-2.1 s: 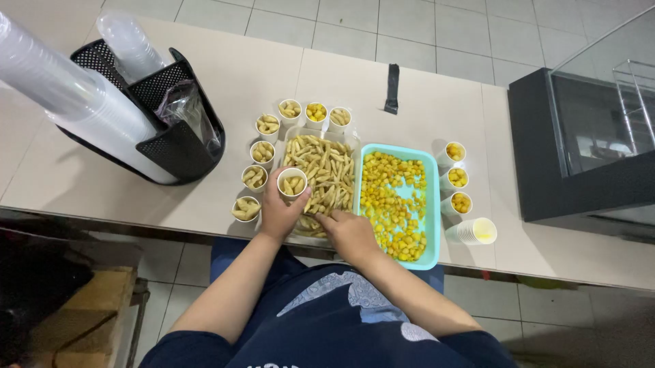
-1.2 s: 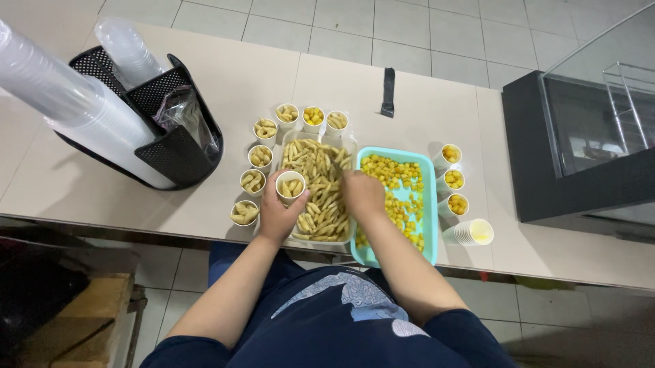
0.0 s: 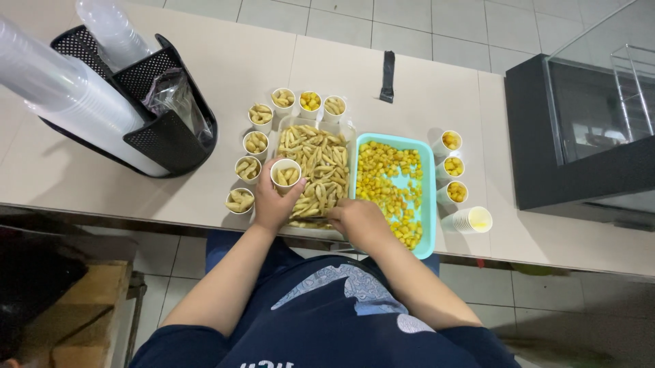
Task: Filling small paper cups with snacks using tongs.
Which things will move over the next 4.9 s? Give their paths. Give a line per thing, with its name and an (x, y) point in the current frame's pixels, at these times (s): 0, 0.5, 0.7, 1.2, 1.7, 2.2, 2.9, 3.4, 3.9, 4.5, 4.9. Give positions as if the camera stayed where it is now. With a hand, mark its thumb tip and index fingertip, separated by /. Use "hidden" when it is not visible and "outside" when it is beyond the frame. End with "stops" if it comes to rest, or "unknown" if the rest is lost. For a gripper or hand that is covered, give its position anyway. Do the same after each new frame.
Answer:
metal tongs: (325, 217) (329, 196) (331, 196) (345, 147) (330, 178) (339, 216) (311, 210) (335, 163) (312, 214) (315, 194) (324, 179)
right hand: (334, 223)/(333, 220) (331, 215)/(324, 203) (332, 212)/(326, 200) (353, 162)/(354, 154) (338, 191)/(338, 186) (349, 222)/(347, 214) (319, 221)/(317, 213) (346, 180)/(346, 170) (326, 223)/(318, 216) (324, 218)/(314, 199) (337, 200)/(332, 184)

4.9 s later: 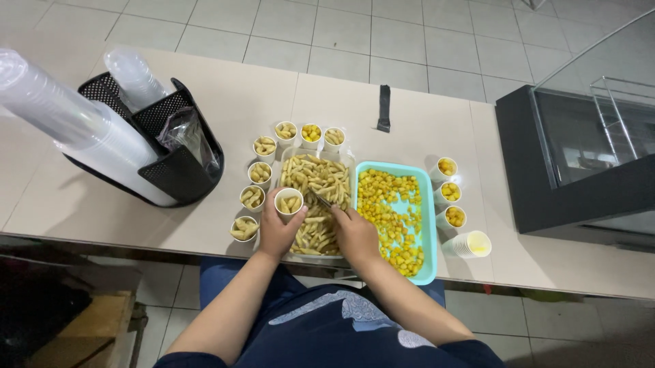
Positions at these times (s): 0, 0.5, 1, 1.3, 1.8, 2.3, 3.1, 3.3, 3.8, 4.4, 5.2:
metal tongs: (325, 203) (332, 182) (312, 220) (343, 191) (320, 211) (335, 190) (329, 212) (345, 191) (315, 205) (344, 189) (331, 199)
right hand: (338, 223)/(333, 208) (339, 195)/(339, 190) (327, 236)/(328, 232) (349, 202)/(350, 201) (333, 225)/(334, 223) (341, 199)/(344, 192) (334, 221)/(337, 215) (350, 200)/(353, 194) (326, 218)/(327, 215) (348, 199)/(355, 191) (351, 211)/(350, 202)

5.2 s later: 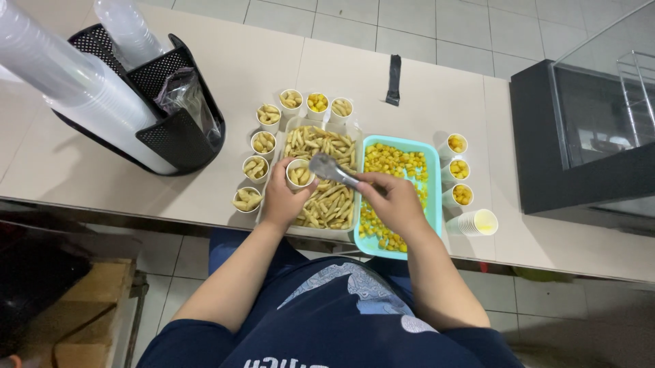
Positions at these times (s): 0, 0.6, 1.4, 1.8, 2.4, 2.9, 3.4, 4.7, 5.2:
metal tongs: (340, 175) (341, 182) (352, 168) (330, 219) (331, 218) (326, 199) (353, 151) (341, 185) (349, 168)
right hand: (360, 188)/(359, 178) (354, 195)/(354, 179) (367, 183)/(367, 171) (343, 223)/(336, 216) (335, 228)/(328, 222) (338, 215)/(322, 201) (362, 170)/(361, 159) (350, 193)/(352, 188) (368, 182)/(364, 172)

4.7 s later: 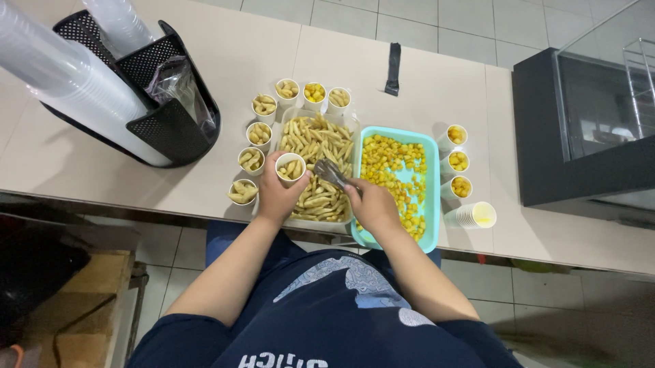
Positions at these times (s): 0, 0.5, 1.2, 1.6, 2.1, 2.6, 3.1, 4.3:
metal tongs: (338, 179) (346, 162) (329, 164) (346, 193) (312, 199) (338, 157) (345, 163) (320, 195)
right hand: (346, 187)/(349, 182) (364, 176)/(361, 166) (345, 179)/(345, 165) (361, 201)/(358, 192) (329, 211)/(314, 197) (352, 177)/(349, 163) (351, 181)/(348, 169) (337, 208)/(323, 196)

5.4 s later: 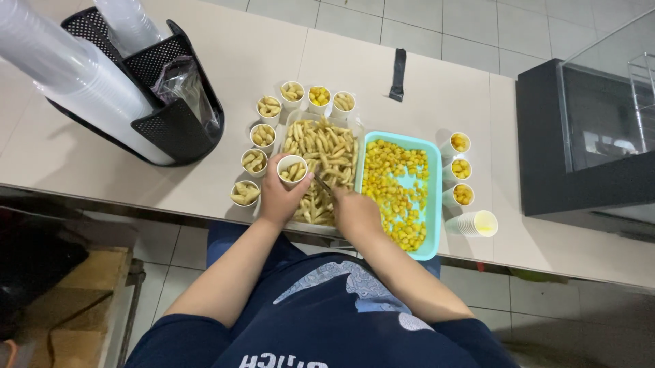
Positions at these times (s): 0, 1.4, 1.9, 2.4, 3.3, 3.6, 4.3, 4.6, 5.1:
metal tongs: (325, 185) (350, 169) (337, 153) (333, 186) (338, 183) (352, 174) (338, 185) (337, 180) (328, 174)
right hand: (338, 204)/(337, 196) (359, 181)/(362, 176) (344, 166)/(348, 153) (340, 198)/(340, 188) (345, 192)/(347, 190) (363, 185)/(365, 179) (354, 198)/(353, 185) (353, 195)/(352, 183) (345, 191)/(344, 178)

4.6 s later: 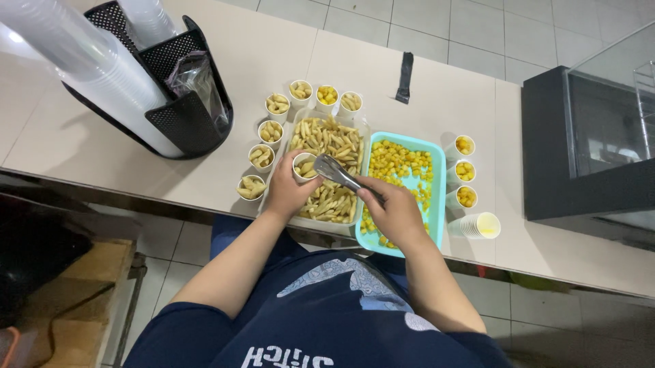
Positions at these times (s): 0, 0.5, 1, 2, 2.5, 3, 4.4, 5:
metal tongs: (343, 177) (334, 170) (329, 178) (316, 212) (329, 189) (329, 179) (344, 175) (341, 214)
right hand: (359, 192)/(358, 180) (351, 187)/(350, 175) (345, 195)/(344, 181) (329, 220)/(325, 216) (340, 207)/(329, 193) (347, 196)/(339, 183) (355, 188)/(355, 188) (352, 220)/(350, 214)

